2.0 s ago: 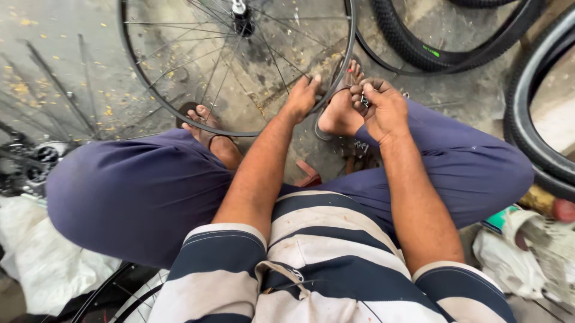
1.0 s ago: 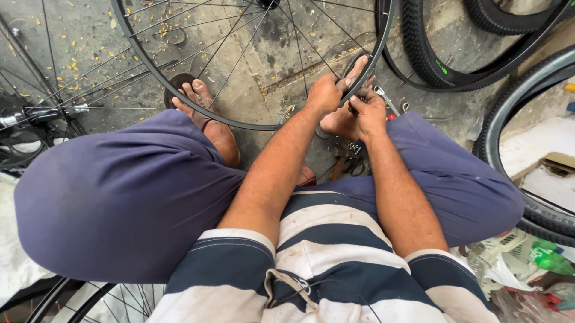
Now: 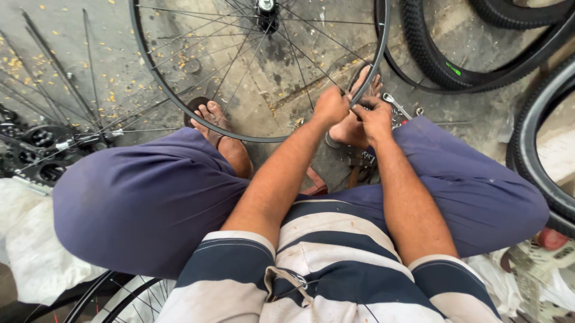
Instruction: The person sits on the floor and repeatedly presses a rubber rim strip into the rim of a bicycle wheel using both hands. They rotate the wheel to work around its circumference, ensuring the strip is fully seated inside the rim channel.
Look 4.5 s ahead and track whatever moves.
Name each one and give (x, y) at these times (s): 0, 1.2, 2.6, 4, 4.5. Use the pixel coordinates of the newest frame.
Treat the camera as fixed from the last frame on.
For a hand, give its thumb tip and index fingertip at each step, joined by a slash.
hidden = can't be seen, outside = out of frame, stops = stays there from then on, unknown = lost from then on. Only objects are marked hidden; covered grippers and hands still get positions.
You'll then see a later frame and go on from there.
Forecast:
handful of small metal spoke nipples: hidden hidden hidden (353, 113) (355, 125)
left hand: (354, 92)/(343, 99) (346, 92)/(334, 98) (344, 92)/(331, 97) (321, 102)/(309, 97) (341, 94)/(334, 92)
right hand: (350, 102)/(351, 99) (350, 97)/(348, 104) (339, 103)/(338, 102) (347, 92)/(346, 92) (349, 107)/(349, 106)

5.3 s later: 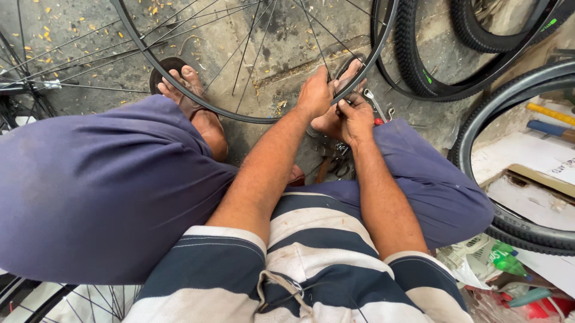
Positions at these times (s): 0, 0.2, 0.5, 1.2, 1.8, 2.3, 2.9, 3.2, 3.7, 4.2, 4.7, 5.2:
black spoked bicycle wheel: (259, 20) (258, 19) (258, 19) (259, 4) outside outside outside outside outside outside outside outside
handful of small metal spoke nipples: hidden hidden hidden hidden (345, 98) (344, 100) (341, 104) (326, 118) (322, 115) (323, 114) hidden hidden
left hand: (335, 82)/(325, 77) (335, 82)/(325, 78) (334, 82)/(324, 78) (343, 88)/(352, 65) (338, 88)/(343, 74) (337, 89)/(341, 75) (339, 93)/(349, 69) (341, 83)/(347, 69) outside outside (301, 14)/(290, 3) (295, 35)/(270, 16)
right hand: (337, 97)/(340, 93) (334, 99)/(337, 94) (334, 98)/(338, 94) (336, 97)/(339, 89) (331, 95)/(337, 86) (331, 100)/(336, 90) (335, 98)/(336, 92) (324, 104)/(321, 106) (314, 96)/(316, 104) (315, 94)/(318, 102) (314, 91)/(318, 102) (315, 84)/(322, 99)

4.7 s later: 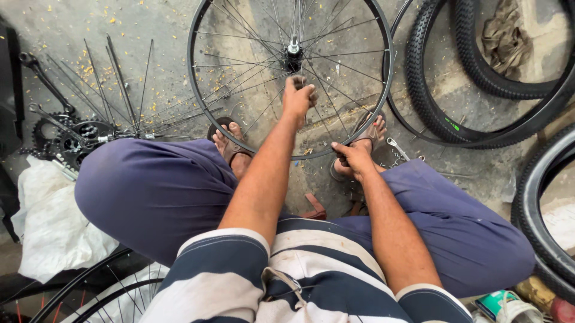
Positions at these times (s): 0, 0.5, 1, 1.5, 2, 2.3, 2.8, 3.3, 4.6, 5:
black spoked bicycle wheel: (291, 63) (294, 59) (293, 60) (289, 76) (293, 84) (294, 87) (294, 88) (292, 89) (289, 84) (286, 80)
left hand: (313, 83)/(306, 77) (310, 98)/(291, 87) (326, 123)/(314, 123) (355, 128)/(347, 133) (362, 128)/(355, 134) (361, 129)/(354, 135) (361, 131)/(353, 134) (361, 131)/(353, 135) (357, 130)/(349, 136) (353, 138)/(352, 135)
right hand: (332, 141)/(337, 150) (331, 135)/(339, 147) (333, 135)/(340, 146) (374, 140)/(371, 134) (380, 138)/(377, 134) (377, 140)/(378, 141) (367, 147)/(369, 143) (361, 144)/(369, 141) (356, 141)/(366, 139) (352, 139)/(362, 136)

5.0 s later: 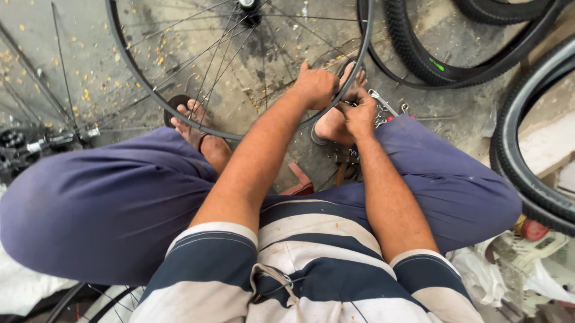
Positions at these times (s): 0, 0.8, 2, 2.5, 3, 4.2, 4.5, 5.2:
black spoked bicycle wheel: (244, 34) (245, 21) (242, 27) (243, 31) (248, 42) (256, 52) (258, 53) (253, 51)
handful of small metal spoke nipples: hidden (354, 106) (341, 114) (340, 113) (344, 114) hidden hidden hidden
left hand: (331, 95)/(329, 91) (330, 93)/(329, 92) (331, 93)/(330, 89) (316, 71)/(294, 68) (319, 100)/(313, 96) (331, 94)/(327, 89) (333, 93)/(327, 89) (335, 98)/(325, 88)
right hand: (331, 97)/(341, 93) (357, 90)/(352, 85) (335, 100)/(331, 97) (334, 100)/(330, 97) (339, 100)/(338, 95) (335, 111)/(345, 107) (337, 110)/(347, 108) (334, 106)/(343, 101)

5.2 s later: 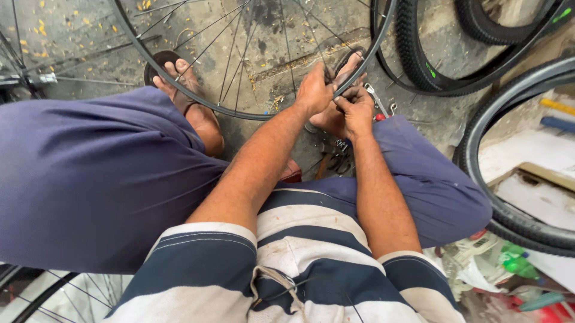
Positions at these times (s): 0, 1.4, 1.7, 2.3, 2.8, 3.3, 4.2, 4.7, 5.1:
black spoked bicycle wheel: (259, 16) outside outside outside outside outside outside stops
left hand: (335, 85)/(326, 73) (327, 86)/(317, 65) (327, 86)/(316, 66) (327, 86)/(317, 65) (326, 85)/(314, 65) (317, 88)/(320, 80) (331, 62)/(326, 54) outside (265, 45)/(259, 36)
right hand: (334, 94)/(344, 90) (312, 110)/(310, 104) (313, 114)/(311, 107) (317, 109)/(309, 110) (316, 104)/(313, 101) (320, 101)/(316, 96) (325, 91)/(322, 89) (324, 84)/(319, 81) (322, 83)/(317, 80)

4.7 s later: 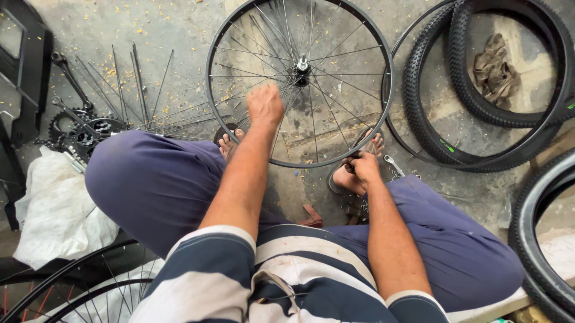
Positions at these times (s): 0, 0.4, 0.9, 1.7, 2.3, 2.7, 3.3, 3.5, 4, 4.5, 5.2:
black spoked bicycle wheel: (300, 79) (300, 79) (301, 79) (296, 90) (297, 105) (296, 103) (295, 101) (294, 97) (297, 85) stops
left hand: (275, 94)/(273, 92) (298, 126)/(295, 120) (322, 151)/(312, 150) (353, 148)/(347, 153) (362, 151)/(356, 156) (361, 152)/(355, 158) (359, 152)/(353, 159) (358, 151)/(351, 159) (354, 152)/(357, 145) (353, 148)/(357, 142) (351, 147)/(356, 142)
right hand: (347, 156)/(343, 155) (345, 155)/(341, 153) (345, 153)/(343, 153) (358, 162)/(359, 157) (360, 163)/(362, 161) (362, 163)/(364, 161) (359, 161)/(361, 158) (357, 160)/(360, 157) (353, 158)/(357, 151) stops

